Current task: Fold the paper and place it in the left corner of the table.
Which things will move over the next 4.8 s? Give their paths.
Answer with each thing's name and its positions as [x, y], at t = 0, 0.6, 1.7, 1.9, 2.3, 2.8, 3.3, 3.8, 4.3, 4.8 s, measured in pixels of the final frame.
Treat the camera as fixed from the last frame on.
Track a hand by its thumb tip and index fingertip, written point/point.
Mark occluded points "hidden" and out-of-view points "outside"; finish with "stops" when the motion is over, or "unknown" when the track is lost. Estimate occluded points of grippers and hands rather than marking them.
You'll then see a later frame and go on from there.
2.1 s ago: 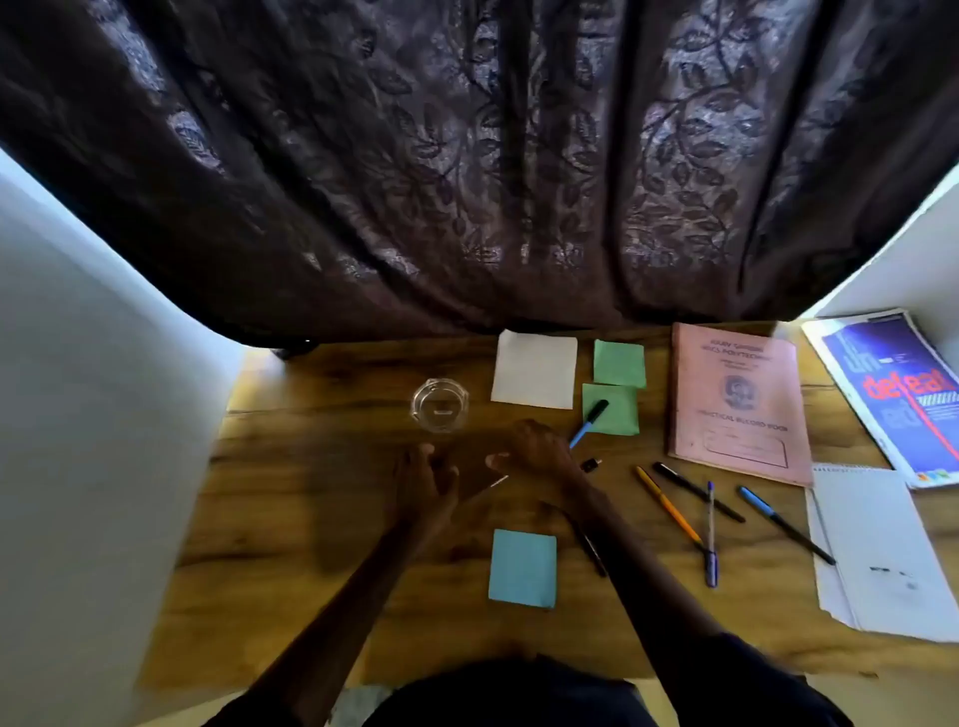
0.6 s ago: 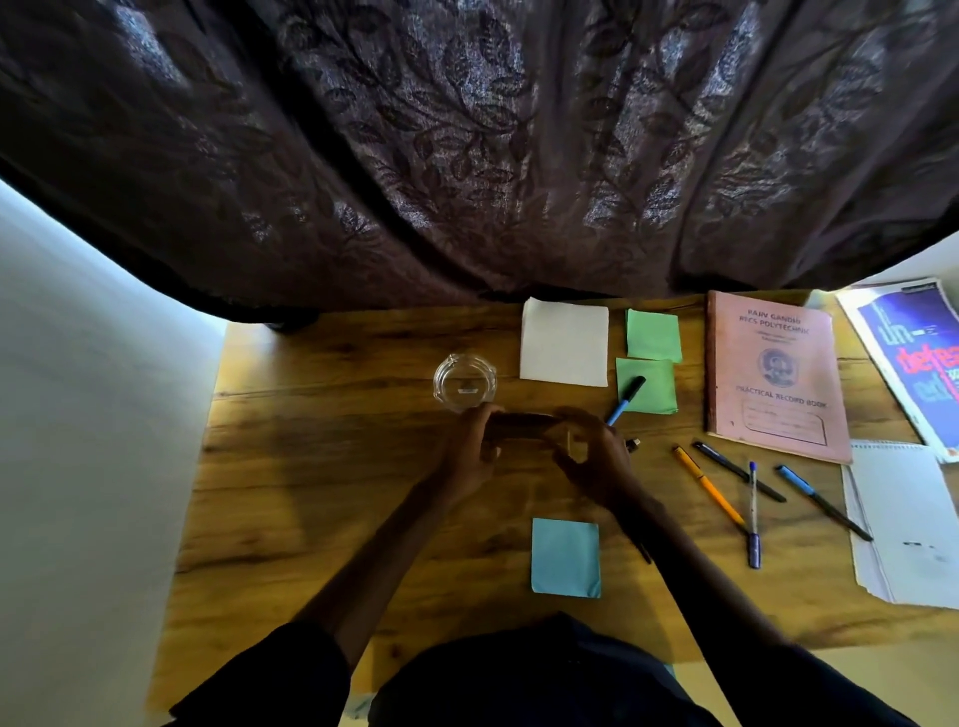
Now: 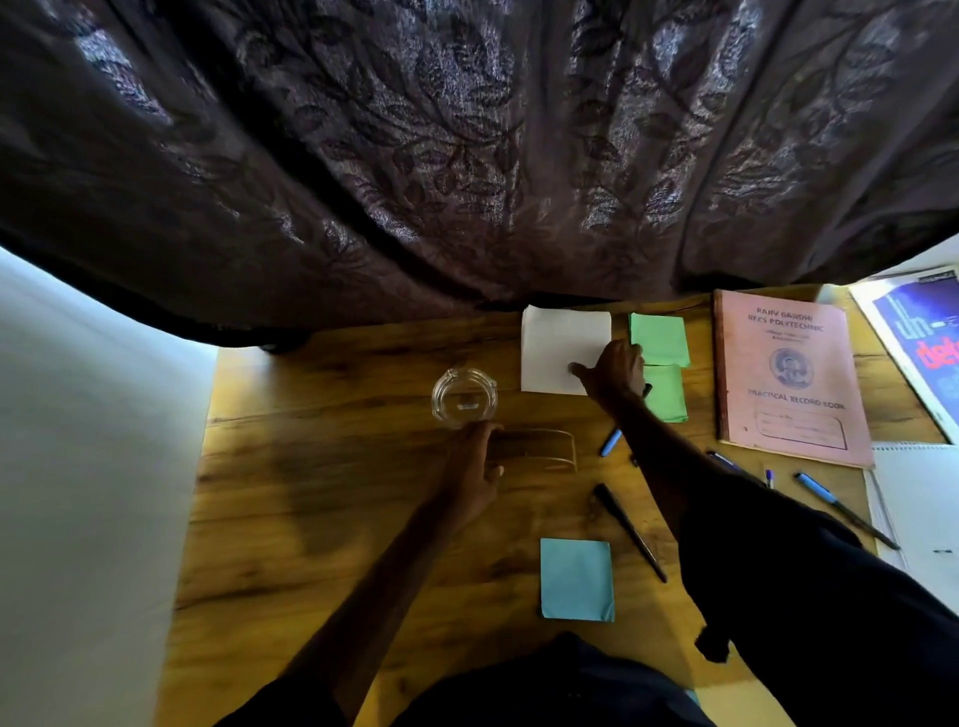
white paper napkin: [563, 351] [562, 352] [603, 435] [582, 426] [565, 433] [586, 415] [578, 433] [568, 446] [538, 431] [529, 433]
wooden napkin holder: [532, 448] [532, 448] [540, 470] stops
left hand: [502, 468]/[498, 424] [502, 465]/[495, 419] [549, 444]/[534, 426] [526, 436]/[508, 418] [526, 419]/[520, 404] [550, 436]/[559, 395] [558, 425]/[554, 405] [561, 415]/[542, 400] [507, 438]/[504, 401] [524, 452]/[519, 400]
right hand: [569, 367]/[614, 352] [568, 366]/[600, 361] [649, 411]/[654, 390] [641, 393]/[640, 389] [597, 415]/[602, 398] [612, 392]/[610, 367] [569, 401]/[568, 379] [555, 423]/[551, 397] [559, 420]/[554, 402] [540, 424]/[532, 413]

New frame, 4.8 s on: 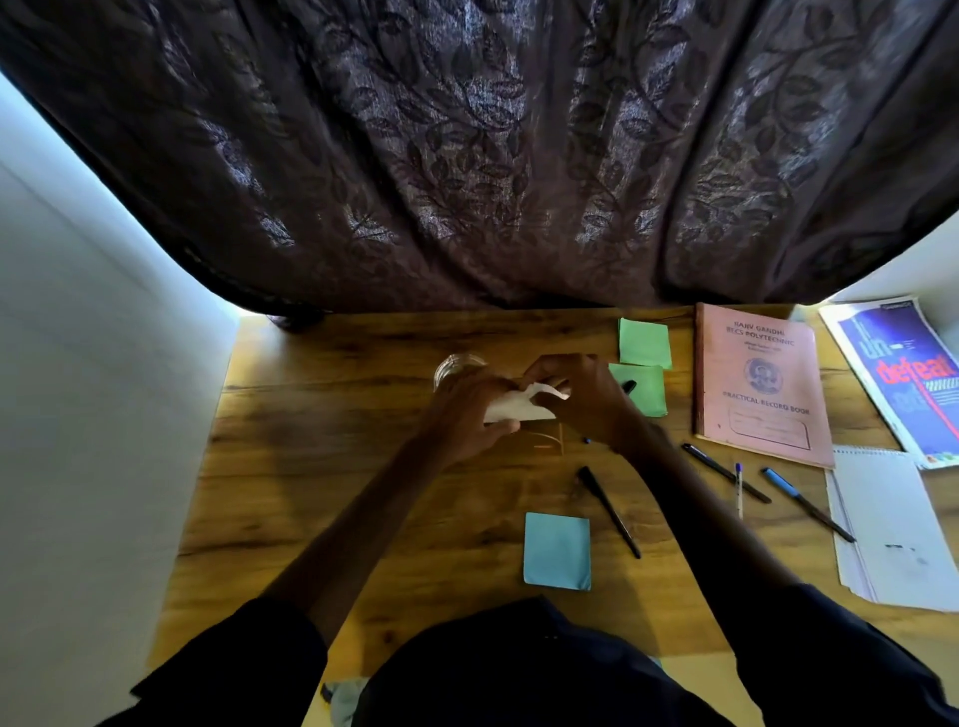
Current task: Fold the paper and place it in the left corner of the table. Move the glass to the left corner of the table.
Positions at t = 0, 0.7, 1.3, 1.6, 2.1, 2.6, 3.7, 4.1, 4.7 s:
white paper napkin: [521, 406] [505, 419] [495, 419] [501, 421] [459, 417] [333, 391] [252, 379] [248, 398] [248, 398]
wooden napkin holder: [532, 439] [532, 439] [500, 439] [493, 442] [468, 431] [340, 386] [273, 371] [276, 389] [276, 389]
clear glass ashtray: [456, 370] [456, 370] [456, 370] [456, 370] [456, 370] [456, 370] [456, 370] [456, 370] [483, 381]
left hand: [516, 423]/[514, 378] [476, 421]/[476, 398] [468, 428]/[457, 413] [455, 440]/[448, 425] [459, 464]/[430, 425] [340, 426]/[316, 400] [301, 412]/[252, 374] [445, 429]/[423, 383] [502, 416]/[467, 352]
right hand: [532, 396]/[526, 386] [530, 415]/[528, 407] [526, 425]/[523, 413] [514, 454]/[526, 402] [424, 425]/[461, 382] [300, 401]/[325, 394] [397, 414]/[403, 418] [494, 430]/[491, 433] [511, 420]/[520, 429]

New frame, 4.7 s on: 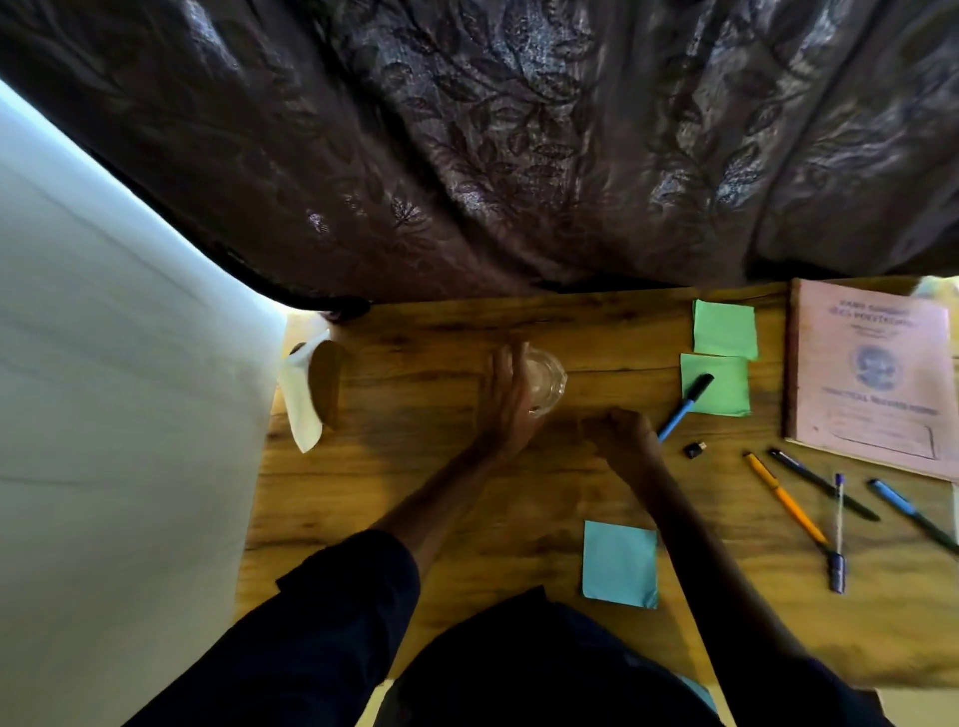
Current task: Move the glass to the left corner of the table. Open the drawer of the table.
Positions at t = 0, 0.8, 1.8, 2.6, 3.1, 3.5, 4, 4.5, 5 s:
clear glass ashtray: [538, 381] [500, 438] [523, 425] stops
left hand: [559, 416]/[520, 347] [520, 484]/[478, 400] [529, 465]/[496, 395] [584, 487]/[593, 456] [754, 647]/[786, 625] outside [808, 698]/[832, 698] [754, 665]/[772, 638] outside/[802, 722]
right hand: [570, 426]/[580, 435] [523, 439]/[528, 438] [542, 423]/[550, 429] [655, 495]/[661, 509] [855, 663]/[824, 672] outside [934, 713]/[879, 693] [938, 679]/[851, 641] outside/[879, 726]

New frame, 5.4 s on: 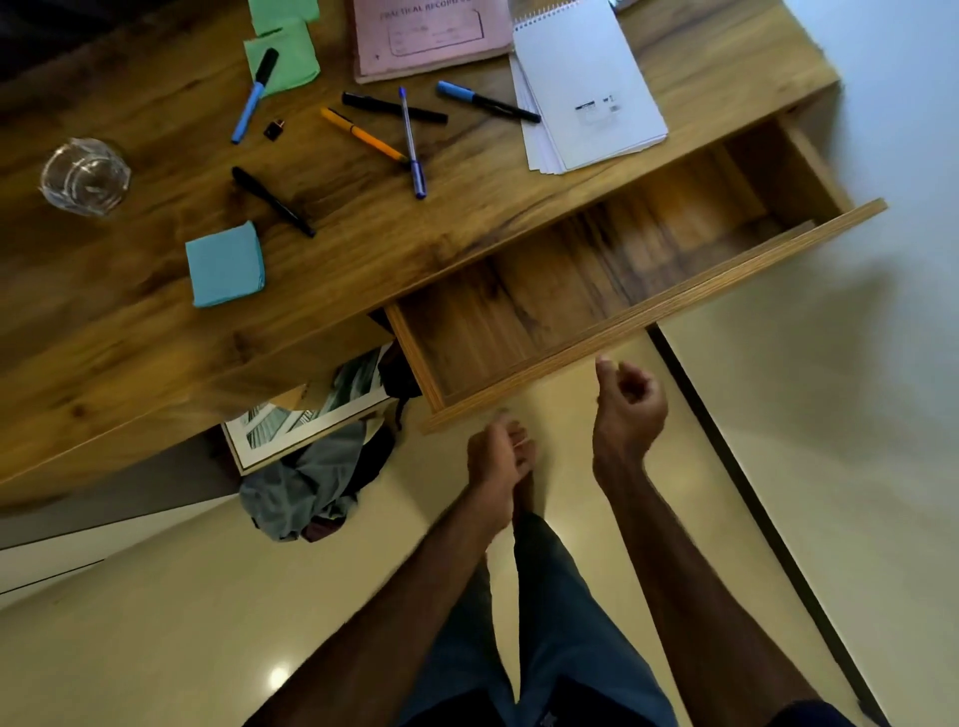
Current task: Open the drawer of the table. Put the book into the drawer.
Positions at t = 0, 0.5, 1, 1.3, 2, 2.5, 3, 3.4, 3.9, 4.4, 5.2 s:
wooden desk drawer: [614, 267] [612, 288] [638, 331] [643, 336] [669, 343] stops
small black USB drive: [274, 129] [274, 129] [274, 129] [274, 129] [274, 129] [274, 129] [274, 129] [270, 131] [296, 164] [420, 263] [467, 333]
left hand: [504, 412]/[522, 421] [510, 419]/[512, 418] [580, 557]/[562, 561] [605, 597]/[578, 612] [419, 443]/[435, 430] [244, 285]/[263, 283] [227, 182]/[209, 153] [233, 179]/[223, 147] [235, 184]/[244, 149] [357, 264]/[378, 241] [435, 336]/[446, 325]
right hand: [601, 359]/[613, 366] [527, 398]/[536, 408] [592, 525]/[611, 543] [618, 565]/[632, 560] unknown

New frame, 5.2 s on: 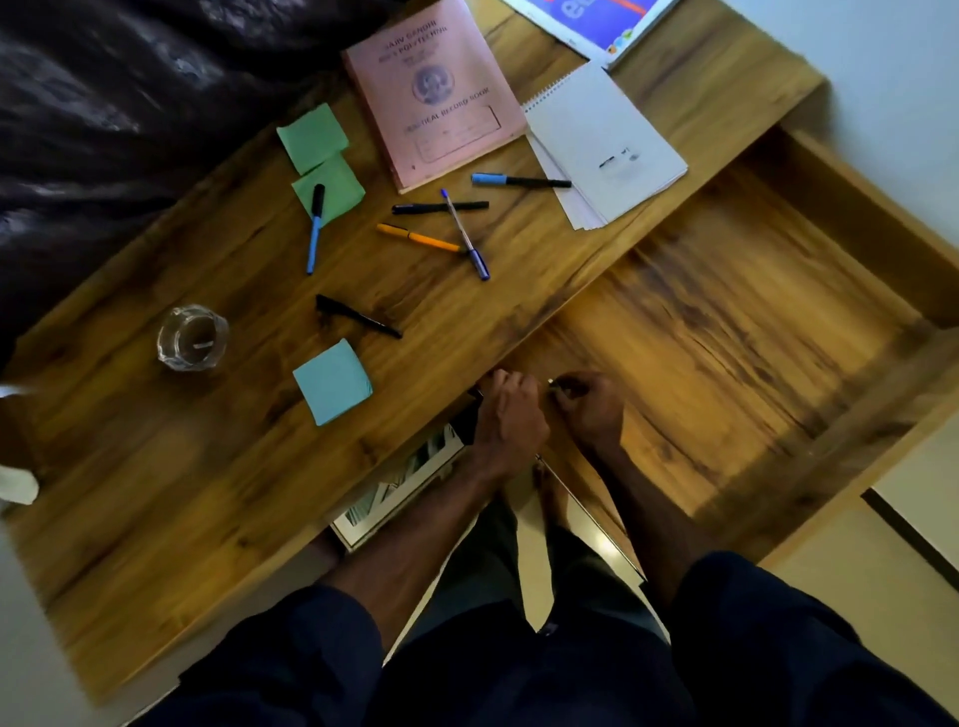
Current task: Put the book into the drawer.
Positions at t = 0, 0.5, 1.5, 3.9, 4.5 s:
clear glass ashtray: [192, 337] [192, 337] [192, 337] [186, 339] [61, 427]
left hand: [536, 399]/[539, 385] [536, 399]/[539, 388] [525, 397]/[533, 389] [174, 380]/[161, 363] [65, 455]/[71, 455]

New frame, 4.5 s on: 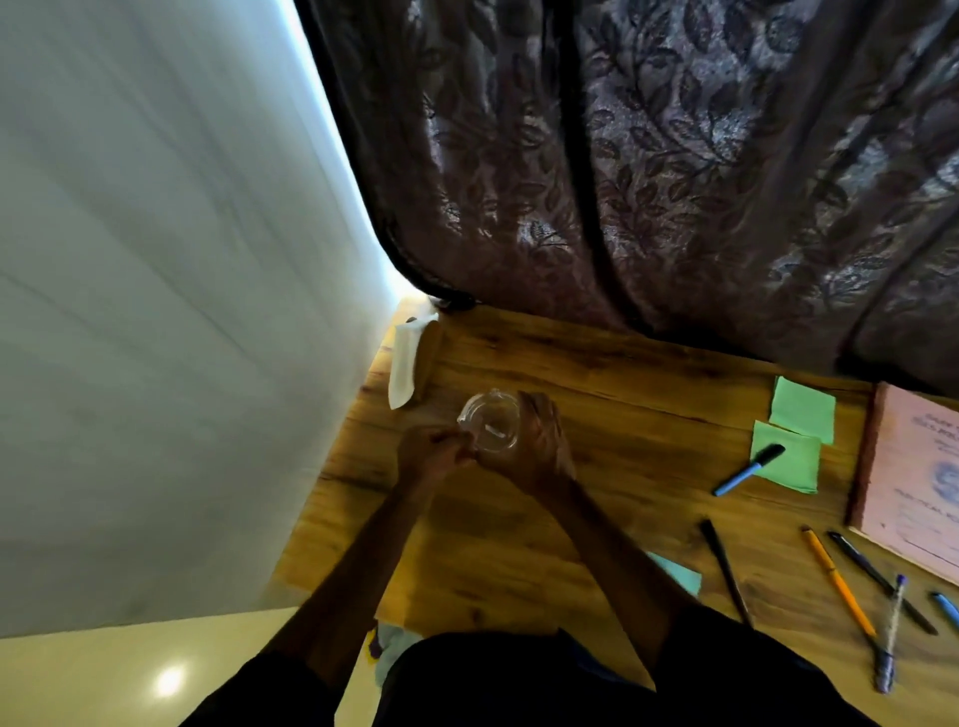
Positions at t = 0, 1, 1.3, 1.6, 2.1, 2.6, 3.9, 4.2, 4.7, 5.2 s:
clear glass ashtray: [491, 421] [382, 435] [381, 439] [382, 437] [382, 437] [382, 437] [382, 437] [382, 437] hidden hidden
left hand: [472, 438]/[470, 438] [361, 438]/[352, 442] [356, 442]/[355, 450] [350, 443]/[348, 457] [493, 438]/[495, 424] [600, 519]/[603, 508] [870, 629]/[864, 626] [871, 586]/[868, 587] [944, 554]/[938, 546] [909, 510]/[881, 443]
right hand: [472, 449]/[515, 394] [407, 431]/[407, 422] [401, 438]/[410, 425] [413, 441]/[424, 425] [545, 465]/[546, 451] [635, 563]/[630, 549] [934, 675]/[930, 659] [941, 641]/[933, 630] outside outside

